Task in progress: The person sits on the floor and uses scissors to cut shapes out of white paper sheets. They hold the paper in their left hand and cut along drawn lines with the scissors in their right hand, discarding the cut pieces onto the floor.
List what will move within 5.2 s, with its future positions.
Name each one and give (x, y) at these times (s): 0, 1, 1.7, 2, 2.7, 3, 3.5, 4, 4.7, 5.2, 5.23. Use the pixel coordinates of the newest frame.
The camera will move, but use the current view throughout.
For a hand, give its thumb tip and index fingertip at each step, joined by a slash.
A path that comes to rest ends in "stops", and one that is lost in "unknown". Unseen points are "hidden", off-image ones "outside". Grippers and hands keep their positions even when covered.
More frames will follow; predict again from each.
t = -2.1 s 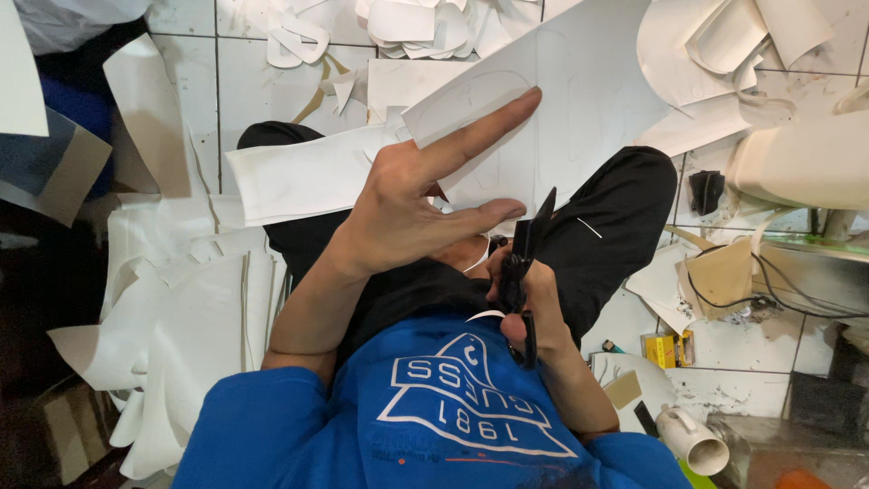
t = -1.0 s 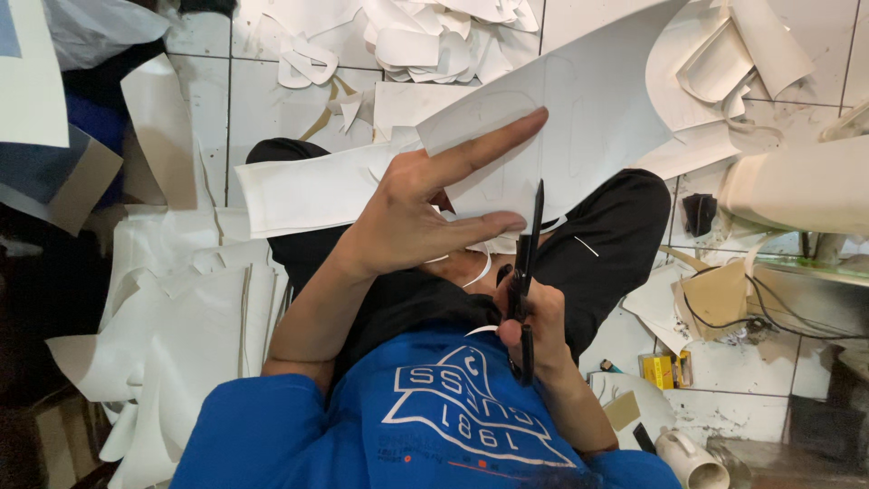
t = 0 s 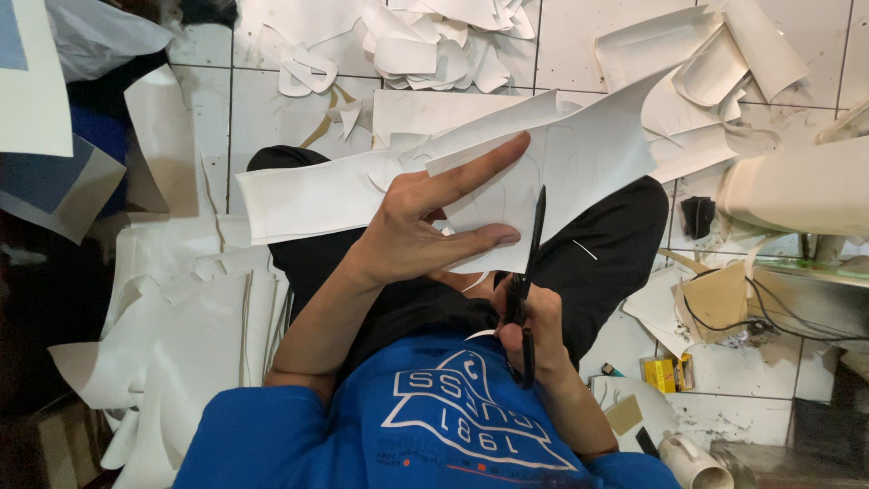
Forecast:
large black scissors: (525, 278) (532, 270) (527, 262) (528, 265) (529, 269) (526, 271) (532, 254) (503, 260) (514, 260) stops
white paper sheet with drawn outlines: (559, 170) (561, 154) (561, 154) (561, 154) (561, 154) (561, 154) (517, 139) (432, 169) (442, 175) stops
rounded white paper cutout: hidden (497, 221) (500, 234) (497, 237) (474, 233) (458, 230) hidden hidden hidden hidden hidden
left hand: (518, 246)/(514, 155) (509, 250)/(516, 144) (504, 206)/(510, 196) (503, 206)/(510, 199) (500, 203)/(501, 214) (499, 200)/(446, 223) (514, 248)/(512, 171) (522, 217)/(497, 164) (508, 226)/(490, 178) (497, 223)/(485, 175) (496, 223)/(485, 175)
right hand: (511, 344)/(502, 329) (529, 343)/(510, 333) (521, 347)/(492, 319) (470, 340)/(499, 320) (534, 351)/(512, 328) (529, 349)/(516, 332) (549, 322)/(501, 314) (496, 319)/(478, 315) (504, 330)/(484, 308) (508, 336)/(494, 317) (508, 337)/(493, 315)

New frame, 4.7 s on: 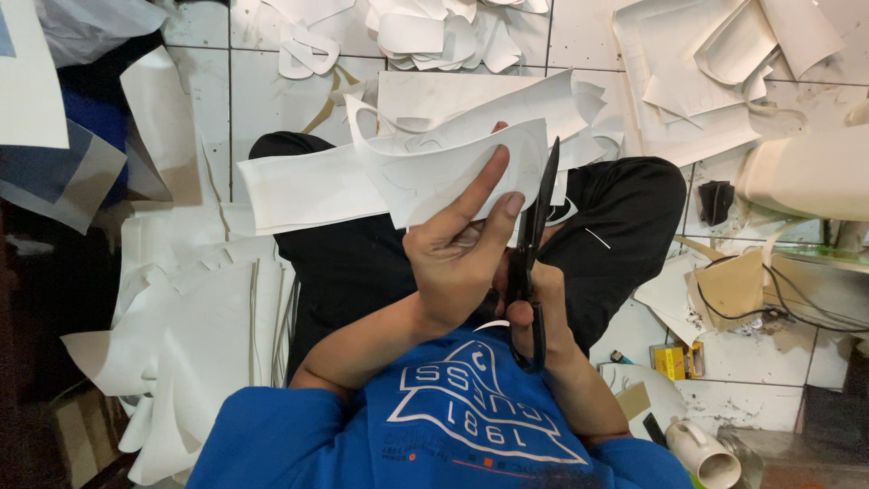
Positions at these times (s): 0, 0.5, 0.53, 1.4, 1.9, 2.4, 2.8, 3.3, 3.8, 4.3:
large black scissors: (528, 254) (531, 254) (532, 255) (540, 250) (538, 247) (528, 249) (528, 255) (527, 264) (529, 266) (542, 266)
white paper sheet with drawn outlines: (455, 170) (454, 165) (455, 165) (466, 158) (463, 148) (461, 151) (468, 150) (488, 167) (488, 180) (504, 210)
left hand: (524, 221)/(506, 170) (511, 217)/(500, 166) (511, 218)/(500, 167) (509, 225)/(519, 166) (501, 219)/(517, 155) (516, 199)/(498, 127) (514, 210)/(509, 115) (519, 217)/(504, 128) (519, 223)/(509, 129) (532, 249)/(534, 165)
right hand: (519, 329)/(495, 302) (522, 334)/(506, 312) (522, 335)/(505, 309) (543, 331)/(521, 306) (536, 329)/(520, 306) (525, 332)/(511, 302) (526, 336)/(518, 315) (522, 343)/(503, 301) (522, 342)/(519, 322) (528, 338)/(512, 301)

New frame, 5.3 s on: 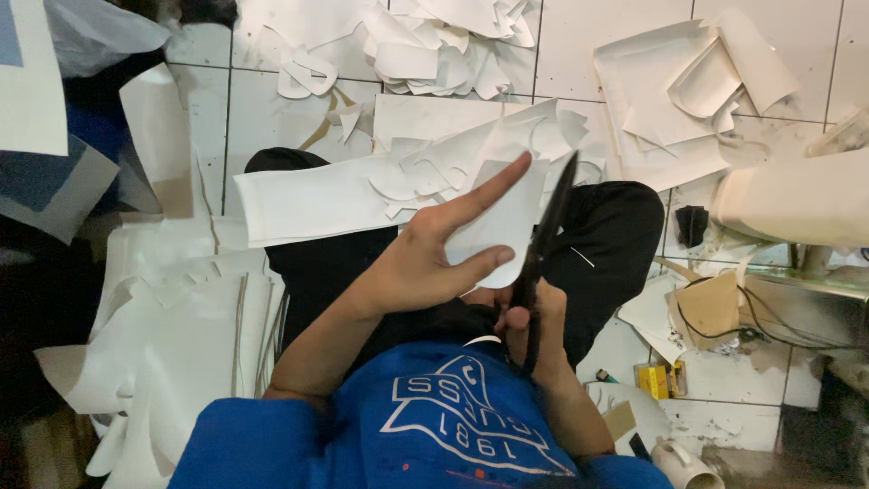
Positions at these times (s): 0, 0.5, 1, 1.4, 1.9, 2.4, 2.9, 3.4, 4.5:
large black scissors: (535, 258) (616, 186) (648, 203) (517, 251) (506, 262) (507, 265) (513, 265) (515, 263) (514, 276)
white paper sheet with drawn outlines: (500, 224) (461, 257) (483, 168) (419, 126) (453, 161) (459, 161) (469, 151) (512, 151) (534, 163)
left hand: (509, 259)/(521, 169) (460, 292)/(496, 189) (509, 228)/(497, 200) (463, 170)/(437, 139) (495, 208)/(473, 174) (500, 209)/(480, 174) (502, 209)/(494, 162) (513, 222)/(485, 170) (501, 221)/(501, 136)
right hand: (519, 326)/(507, 318) (521, 269)/(547, 238) (532, 210)/(560, 211) (497, 292)/(494, 256) (495, 320)/(476, 269) (508, 329)/(485, 288) (510, 330)/(499, 315) (509, 327)/(487, 291) (509, 343)/(502, 328)

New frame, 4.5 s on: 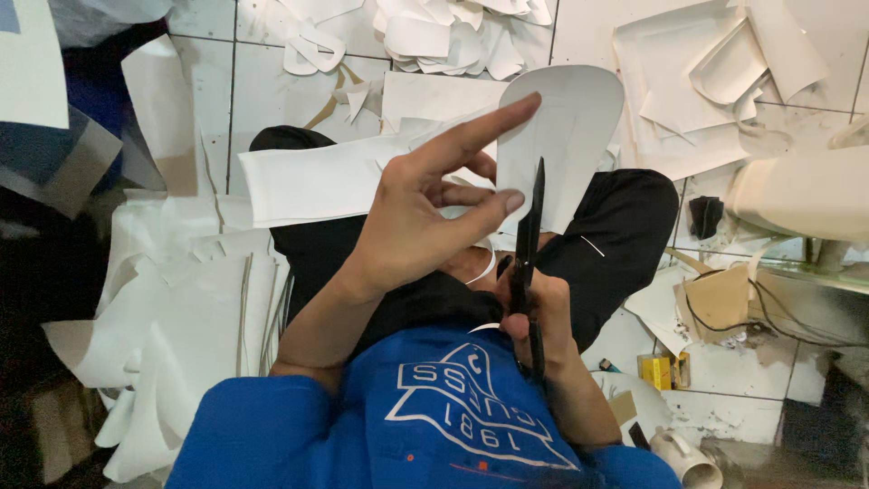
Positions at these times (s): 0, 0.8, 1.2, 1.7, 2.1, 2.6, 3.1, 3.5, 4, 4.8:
white paper sheet with drawn outlines: (557, 147) (560, 168) (568, 193) (559, 194) (555, 211) (558, 213) (579, 207) (578, 196) (573, 198) (561, 192)
left hand: (518, 208)/(523, 118) (518, 221)/(532, 116) (530, 230)/(547, 153) (531, 222)/(527, 160) (525, 203)/(523, 190) (527, 204)/(519, 196) (532, 214)/(515, 218) (523, 198)/(512, 196) (523, 216)/(515, 214) (519, 199)/(504, 198)
right hand: (521, 334)/(512, 317) (515, 331)/(510, 318) (531, 336)/(504, 308) (526, 332)/(509, 314) (551, 338)/(490, 280) (548, 342)/(506, 291) (550, 334)/(509, 314) (564, 333)/(522, 317) (579, 339)/(515, 312) (565, 340)/(518, 317)

